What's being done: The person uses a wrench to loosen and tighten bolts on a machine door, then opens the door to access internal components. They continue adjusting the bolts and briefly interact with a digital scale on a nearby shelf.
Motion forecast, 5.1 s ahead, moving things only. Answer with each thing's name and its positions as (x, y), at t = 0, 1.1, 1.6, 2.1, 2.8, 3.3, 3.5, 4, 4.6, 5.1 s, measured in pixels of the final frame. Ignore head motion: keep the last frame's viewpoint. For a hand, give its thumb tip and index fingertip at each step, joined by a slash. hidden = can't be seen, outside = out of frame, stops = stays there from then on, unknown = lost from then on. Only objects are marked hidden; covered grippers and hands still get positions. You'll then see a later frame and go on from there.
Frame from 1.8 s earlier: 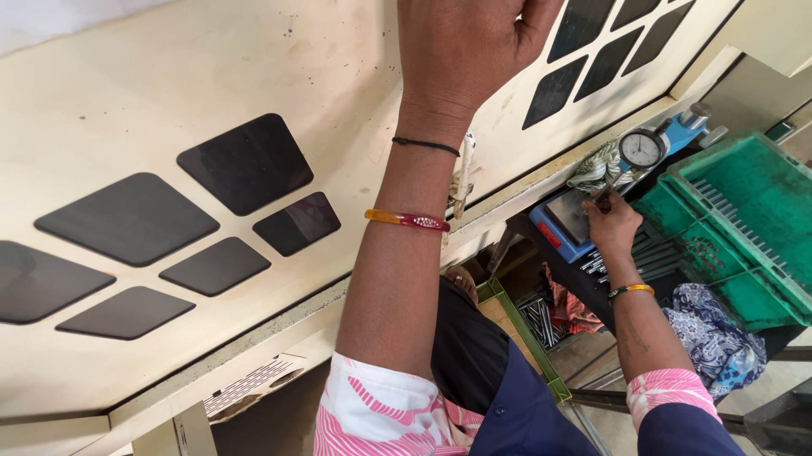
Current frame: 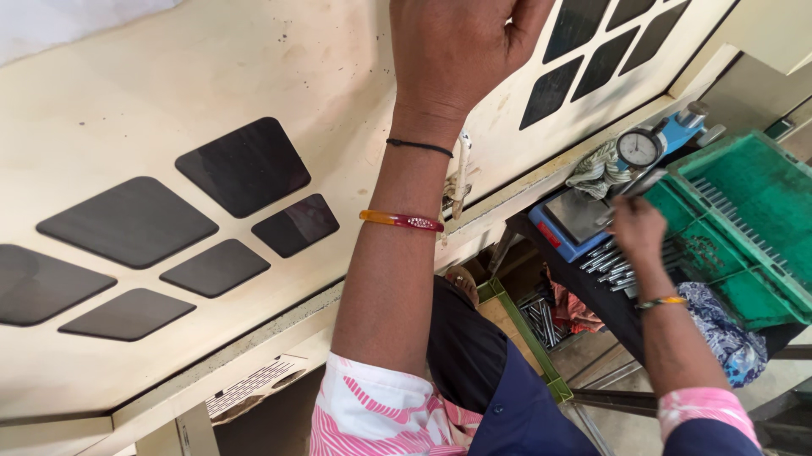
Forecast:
steel rod with flat round end: hidden hidden hidden hidden hidden hidden hidden hidden (670, 275) (537, 178)
left hand: outside/(514, 21) outside outside outside outside outside/(525, 1) outside/(529, 2) outside outside/(535, 1) outside/(515, 1)

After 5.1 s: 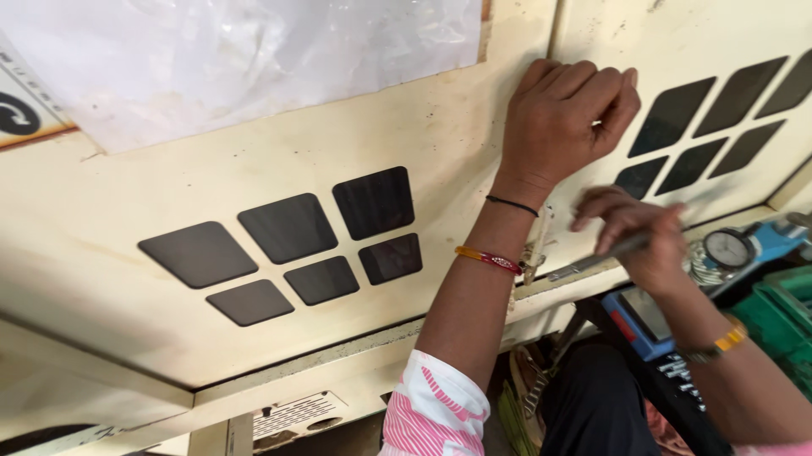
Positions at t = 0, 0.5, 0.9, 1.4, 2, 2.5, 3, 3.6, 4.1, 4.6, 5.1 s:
steel rod with flat round end: (606, 253) (559, 217) (544, 223) stops
left hand: (633, 71)/(603, 107) (628, 70)/(592, 106) (634, 84)/(594, 84) (632, 80)/(575, 102) (637, 81)/(585, 107) (640, 74)/(586, 108) (635, 72)/(583, 111) stops
right hand: (684, 215)/(608, 255) (551, 208)/(532, 227) (553, 204)/(535, 227) stops

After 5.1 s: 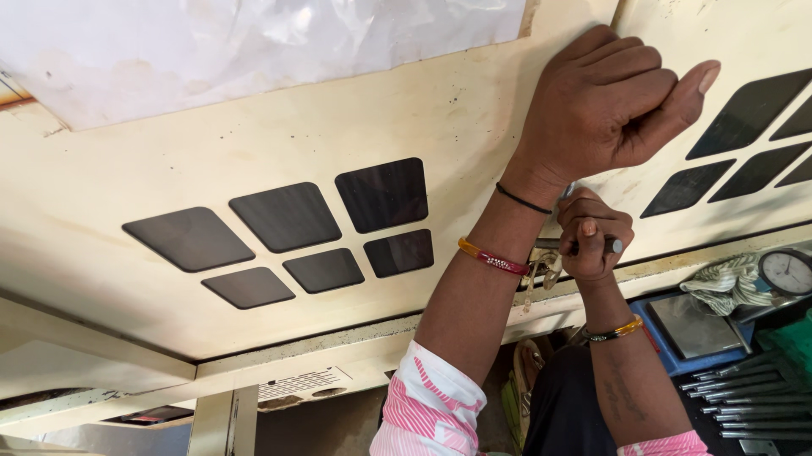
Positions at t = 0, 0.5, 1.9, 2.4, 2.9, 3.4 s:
steel rod with flat round end: (579, 246) (579, 246) (600, 208) (572, 225) (578, 227) (569, 229)
left hand: (725, 70)/(643, 122) (725, 67)/(642, 122) (674, 68)/(641, 91) (660, 69)/(626, 89) (657, 79)/(630, 84) (649, 79)/(637, 83)
right hand: (586, 217)/(567, 243) (589, 218)/(569, 244) (579, 183)/(571, 224) (578, 188)/(569, 233) (583, 190)/(575, 233) (576, 193)/(564, 234)

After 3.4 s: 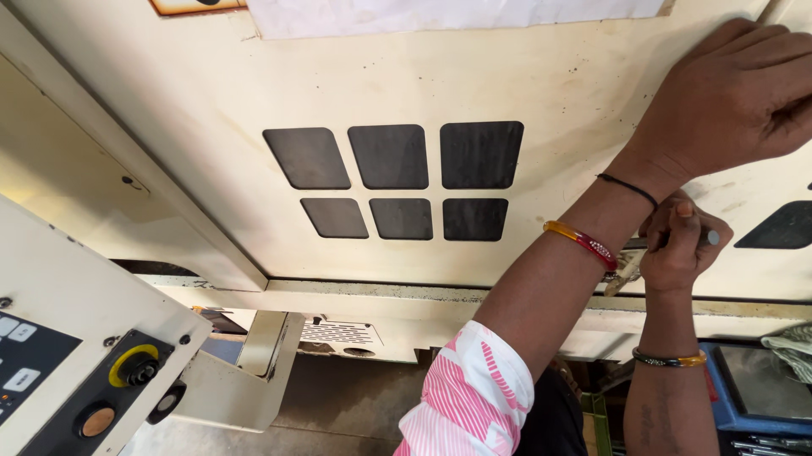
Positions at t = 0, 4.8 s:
steel rod with flat round end: (667, 241) (703, 235)
left hand: outside/(809, 91) outside/(773, 116)

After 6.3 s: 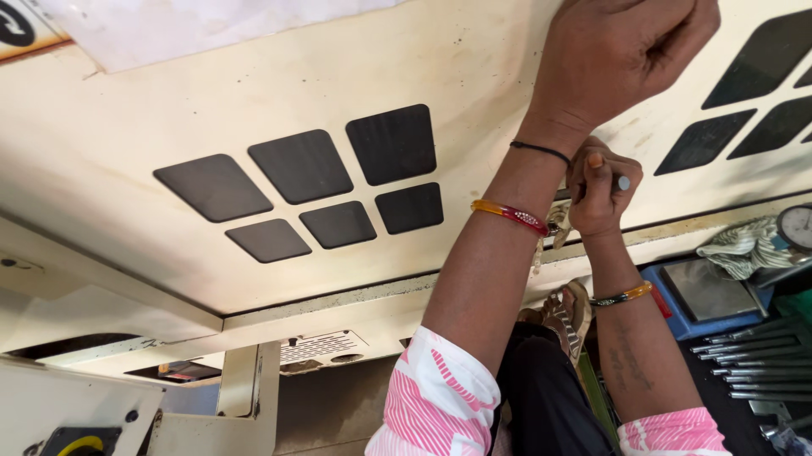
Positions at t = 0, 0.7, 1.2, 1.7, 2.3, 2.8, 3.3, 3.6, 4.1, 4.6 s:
steel rod with flat round end: (614, 184) (616, 182) (615, 178) (613, 176) (613, 176) (609, 171) (605, 163) (595, 171) (600, 174) (597, 179)
left hand: outside/(687, 28) outside/(683, 28) outside/(677, 27) outside/(679, 20) (696, 11)/(665, 27) (690, 11)/(654, 33) (691, 1)/(641, 27) (680, 1)/(643, 29) (685, 0)/(675, 2) (678, 2)/(659, 14)
right hand: (598, 150)/(587, 193) (598, 149)/(585, 195) (596, 147)/(584, 192) (591, 145)/(582, 197) (590, 144)/(581, 196) (586, 142)/(580, 183) (581, 136)/(583, 176) (572, 148)/(570, 185) (576, 147)/(576, 189) (572, 151)/(572, 192)

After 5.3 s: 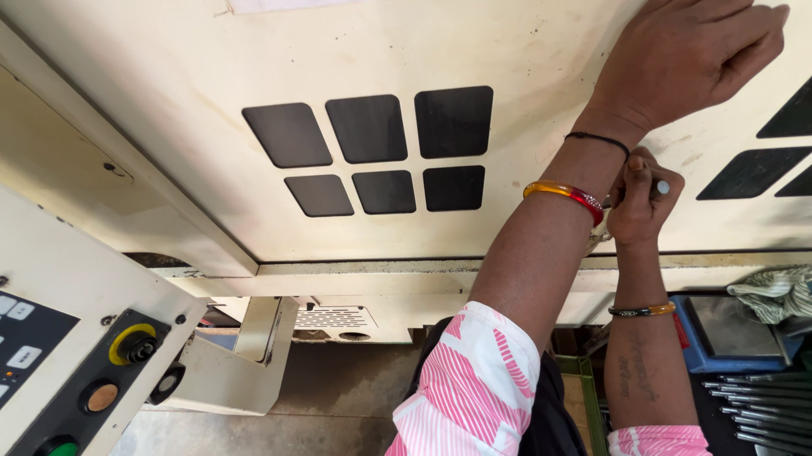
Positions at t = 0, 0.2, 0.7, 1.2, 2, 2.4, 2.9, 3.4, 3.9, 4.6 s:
steel rod with flat round end: (656, 189) (655, 190) (658, 198) (657, 198) (656, 198) (655, 198) (656, 198) (654, 195) (648, 195) (631, 209)
left hand: (777, 30)/(759, 35) (785, 27)/(768, 32) (795, 31)/(761, 49) (795, 39)/(787, 35) (799, 36)/(766, 53) (801, 34)/(764, 53) (794, 38)/(778, 42) (791, 36)/(781, 36) (780, 33)/(761, 41) (797, 35)/(774, 47)
right hand: (638, 157)/(628, 199) (637, 157)/(627, 199) (643, 161)/(630, 207) (640, 161)/(627, 207) (641, 164)/(625, 207) (640, 164)/(624, 207) (639, 163)/(626, 209) (637, 162)/(626, 206) (632, 163)/(621, 205) (628, 187)/(611, 195)

